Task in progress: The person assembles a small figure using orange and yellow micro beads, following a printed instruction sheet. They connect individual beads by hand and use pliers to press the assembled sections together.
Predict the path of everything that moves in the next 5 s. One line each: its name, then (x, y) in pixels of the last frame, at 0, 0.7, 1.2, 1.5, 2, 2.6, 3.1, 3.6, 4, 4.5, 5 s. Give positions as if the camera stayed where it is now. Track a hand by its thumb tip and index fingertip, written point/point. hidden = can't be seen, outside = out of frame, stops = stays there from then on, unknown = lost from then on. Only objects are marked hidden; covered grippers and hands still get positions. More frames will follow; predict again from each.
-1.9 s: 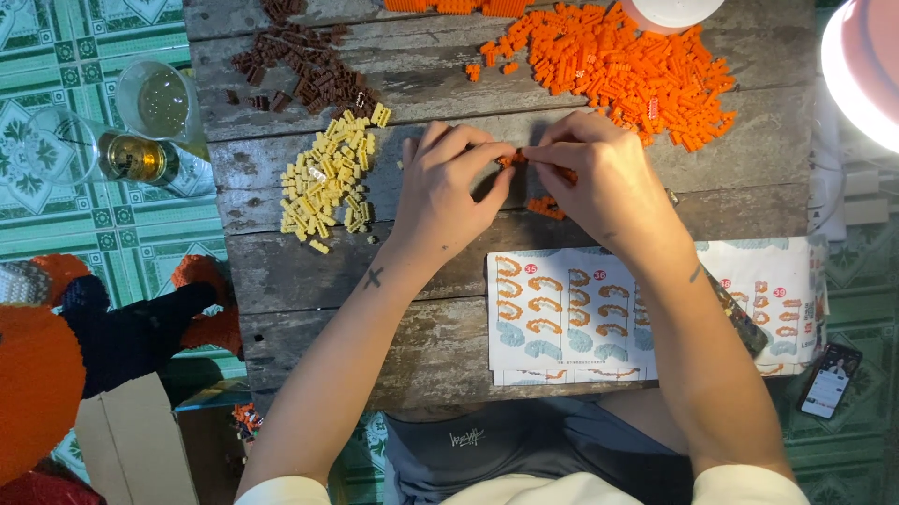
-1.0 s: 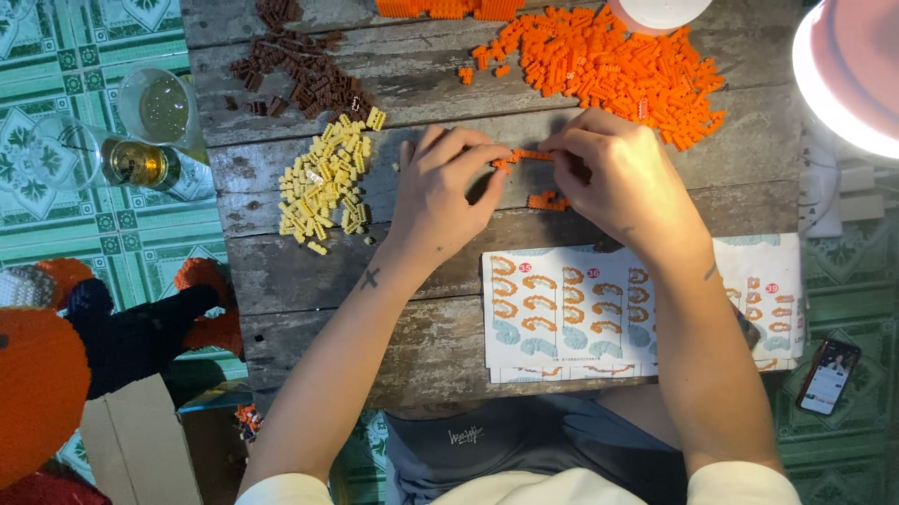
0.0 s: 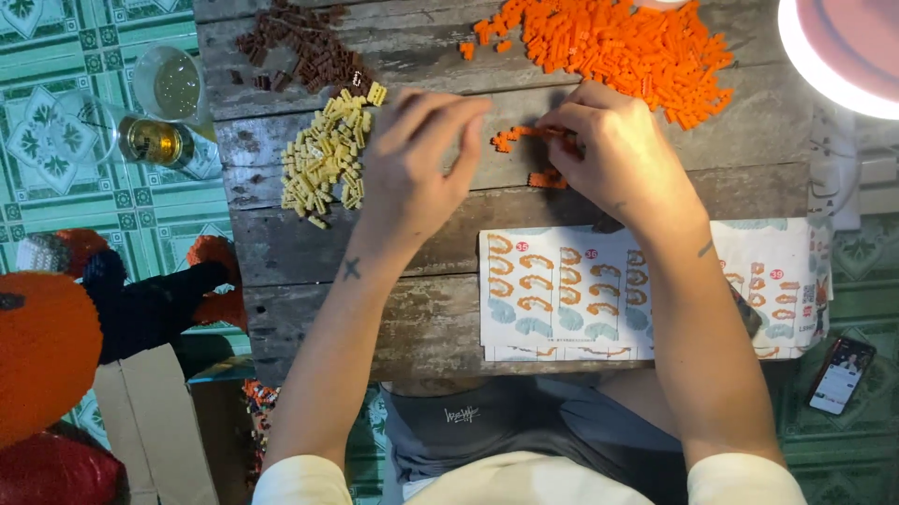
long yellow bead piece: hidden hidden hidden hidden hidden hidden hidden (408, 175) (428, 180) (450, 167) (450, 167)
small yellow bead: hidden hidden hidden (402, 195) (402, 195) (402, 195) (402, 195) (402, 195) (427, 196) (424, 176) (427, 175)
small yellow bead: hidden hidden hidden hidden (377, 187) (424, 203) (424, 203) (424, 203) (438, 200) (461, 196) (461, 196)
left hand: (476, 118)/(486, 103) (359, 224)/(354, 210) (360, 194)/(367, 188) (336, 189)/(352, 163) (366, 192)/(378, 182) (365, 146)/(368, 139) (372, 149)/(373, 140) (398, 196)/(403, 164) (431, 204)/(429, 175) (396, 154)/(395, 135) (413, 164)/(423, 163)

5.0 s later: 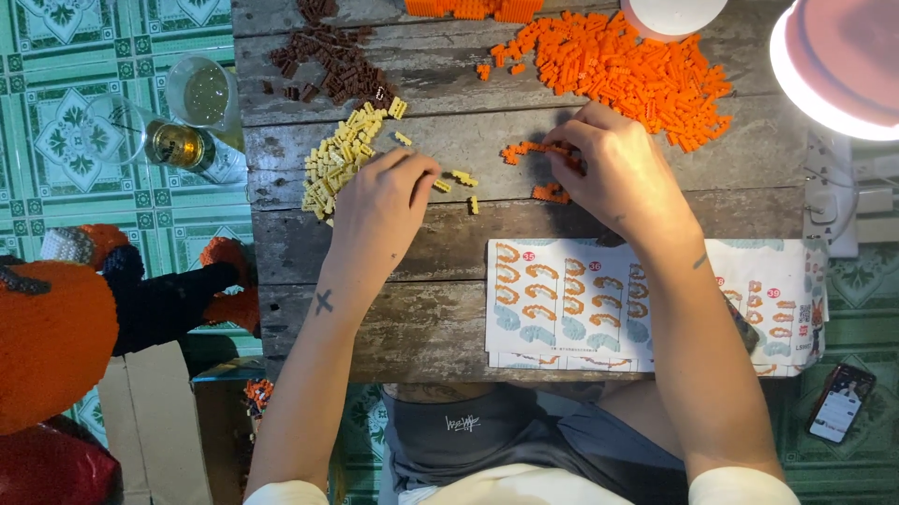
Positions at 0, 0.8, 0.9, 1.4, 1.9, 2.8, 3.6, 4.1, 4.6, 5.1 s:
curved orange bead assembly: (546, 166) (512, 151) stops
long yellow bead piece: (462, 177) (463, 176) (462, 178) (486, 166) (496, 168) (490, 172) (483, 179) (487, 176) stops
left hand: (429, 173)/(438, 173) (429, 199)/(428, 197) (411, 201)/(411, 199) (468, 164)/(479, 160) (480, 167)/(478, 169) (480, 170)/(474, 176) (470, 179)/(474, 173) (470, 178)/(478, 172) stops
right hand: (554, 161)/(555, 143) (474, 183)/(475, 166) (476, 181)/(477, 171) (514, 177)/(501, 165) (520, 177)/(523, 164) (512, 184)/(513, 171) (490, 216)/(481, 210) (501, 213)/(490, 205) (520, 191)/(514, 178) (516, 186)/(513, 177)

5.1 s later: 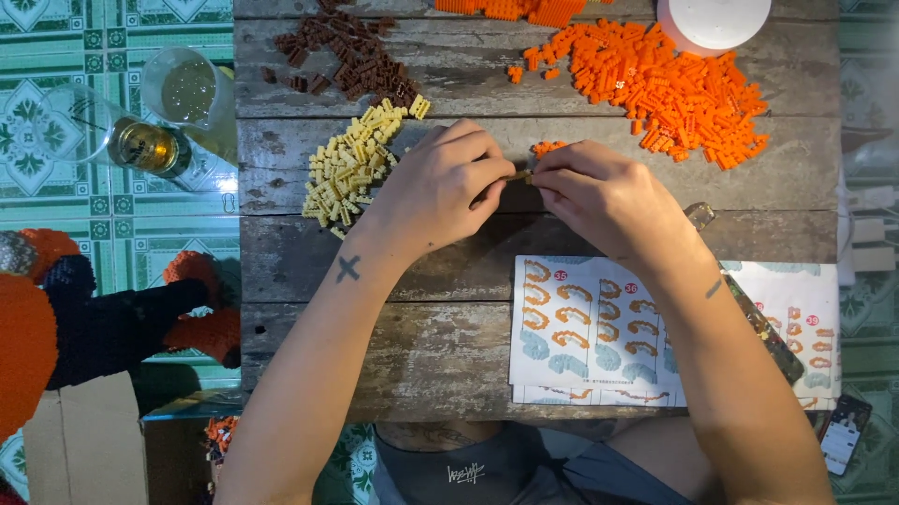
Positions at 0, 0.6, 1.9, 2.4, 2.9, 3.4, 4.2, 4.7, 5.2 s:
long yellow bead piece: (520, 174) (521, 173) (548, 147) (544, 148) (543, 152) (498, 169) (509, 160) (505, 158) (500, 156)
left hand: (501, 177)/(506, 177) (501, 173)/(507, 172) (531, 160)/(537, 138) (532, 163)/(536, 142) (525, 163)/(534, 136) (457, 167)/(459, 163) (506, 173)/(511, 148) (508, 190)/(510, 172) (517, 164)/(525, 137)
right hand: (546, 192)/(543, 181) (539, 187)/(542, 175) (549, 154)/(554, 131) (542, 157)/(549, 133) (533, 161)/(542, 134) (518, 174)/(519, 157) (516, 164)/(516, 155) (563, 143)/(560, 121) (565, 134)/(576, 113)

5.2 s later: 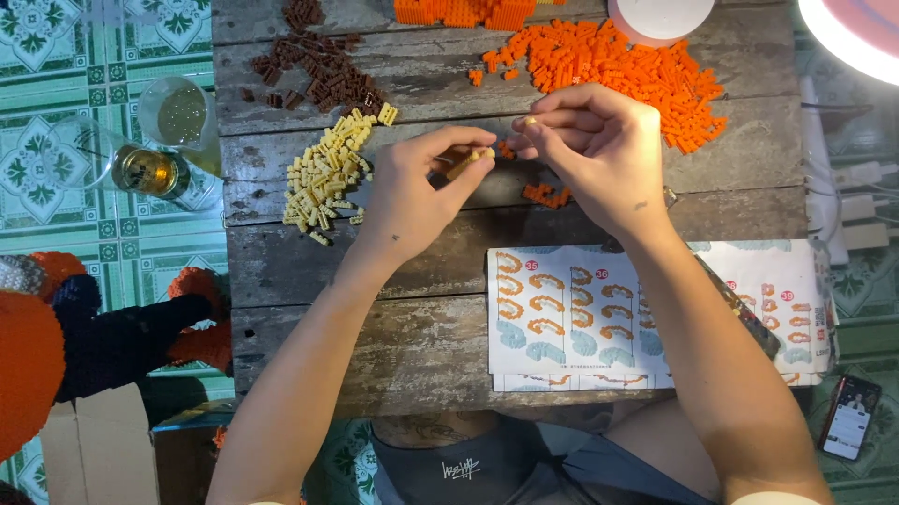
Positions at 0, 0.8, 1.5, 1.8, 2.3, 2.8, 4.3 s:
curved orange bead assembly: (541, 180) (541, 180) (541, 180) (541, 180) (541, 180) (541, 180) (518, 170)
long yellow bead piece: (471, 160) (492, 145) (491, 146) (494, 148) (493, 149) (497, 150) (545, 134)
left hand: (487, 166)/(492, 140) (488, 159)/(491, 133) (489, 158)/(489, 136) (489, 158)/(492, 137) (491, 159)/(493, 139) (494, 162)/(495, 131) (473, 172)/(481, 164)
right hand: (531, 135)/(539, 114) (521, 149)/(514, 138) (515, 154)/(513, 143) (515, 156)/(511, 144) (514, 155)/(510, 141) (510, 152)/(508, 137) (568, 152)/(574, 139)

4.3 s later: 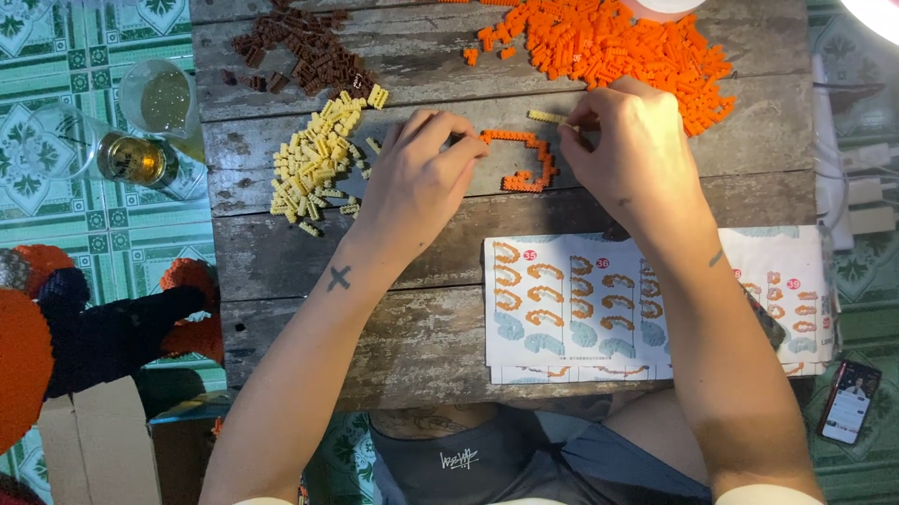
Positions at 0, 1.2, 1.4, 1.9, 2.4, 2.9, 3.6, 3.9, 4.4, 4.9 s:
curved orange bead assembly: (523, 157) (521, 160) (511, 153) (510, 155) (502, 147) (498, 145) (520, 159) (519, 158) (516, 157) (510, 153)
long yellow bead piece: (549, 118) (520, 145) (511, 158) (513, 160) (523, 166) hidden hidden hidden hidden hidden
right hand: (573, 136)/(579, 122) (533, 153)/(520, 140) (517, 170)/(518, 154) (515, 167)/(514, 151) (513, 169)/(513, 152) (516, 169)/(516, 158) stops

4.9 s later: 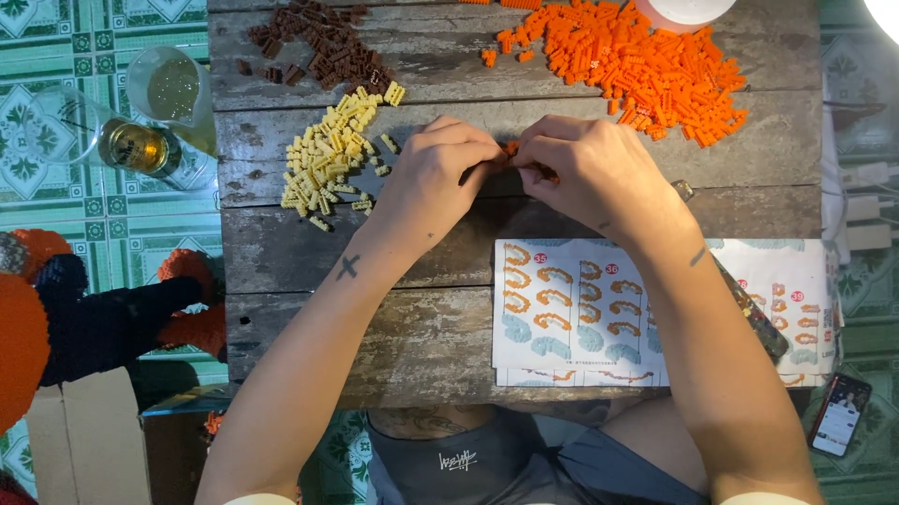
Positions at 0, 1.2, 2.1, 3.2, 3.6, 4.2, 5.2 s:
curved orange bead assembly: (523, 154) (512, 148) (529, 155) (540, 113) (532, 110) (527, 116) (518, 130)
long yellow bead piece: hidden hidden hidden (535, 100) (531, 102) (526, 103) (514, 118)
left hand: (490, 162)/(500, 158) (496, 161)/(502, 157) (497, 160)/(503, 156) (513, 146)/(514, 112) (506, 136)/(507, 111) (512, 145)/(506, 117) (508, 161)/(505, 140)
right hand: (528, 175)/(531, 164) (525, 173)/(527, 165) (532, 174)/(524, 163) (559, 119)/(561, 90) (535, 139)/(536, 106) (523, 137)/(531, 113) (522, 156)/(524, 125)

